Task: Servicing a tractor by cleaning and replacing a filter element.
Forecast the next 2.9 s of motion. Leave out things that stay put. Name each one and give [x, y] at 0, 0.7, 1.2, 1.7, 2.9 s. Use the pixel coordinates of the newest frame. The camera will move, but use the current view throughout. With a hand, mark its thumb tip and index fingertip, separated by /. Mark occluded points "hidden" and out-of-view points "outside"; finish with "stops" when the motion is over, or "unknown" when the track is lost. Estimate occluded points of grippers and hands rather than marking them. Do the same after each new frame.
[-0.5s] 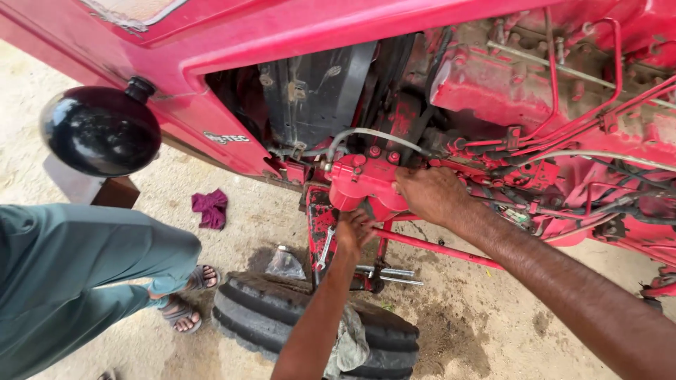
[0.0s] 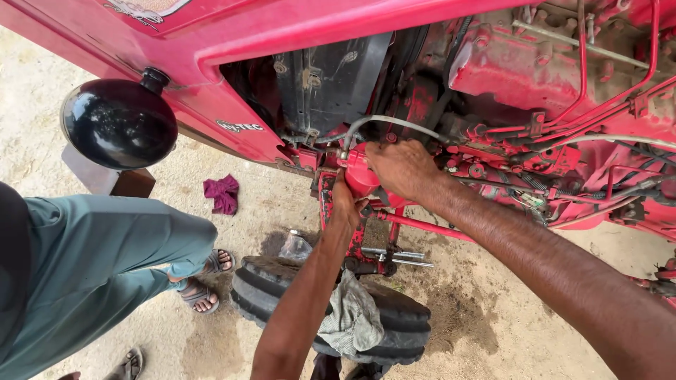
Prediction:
grey-green cloth rag: [351, 317] [357, 317] [369, 257] [396, 254] outside
silver open-ended wrench: [324, 208] [324, 208] [349, 200] [413, 226] hidden
left hand: [340, 171]/[358, 174] [351, 289]/[354, 284] [340, 236]/[326, 224] [350, 246]/[351, 248] outside
right hand: [366, 161]/[381, 156] [355, 315]/[364, 285] [379, 261]/[380, 251] [391, 257]/[389, 251] outside

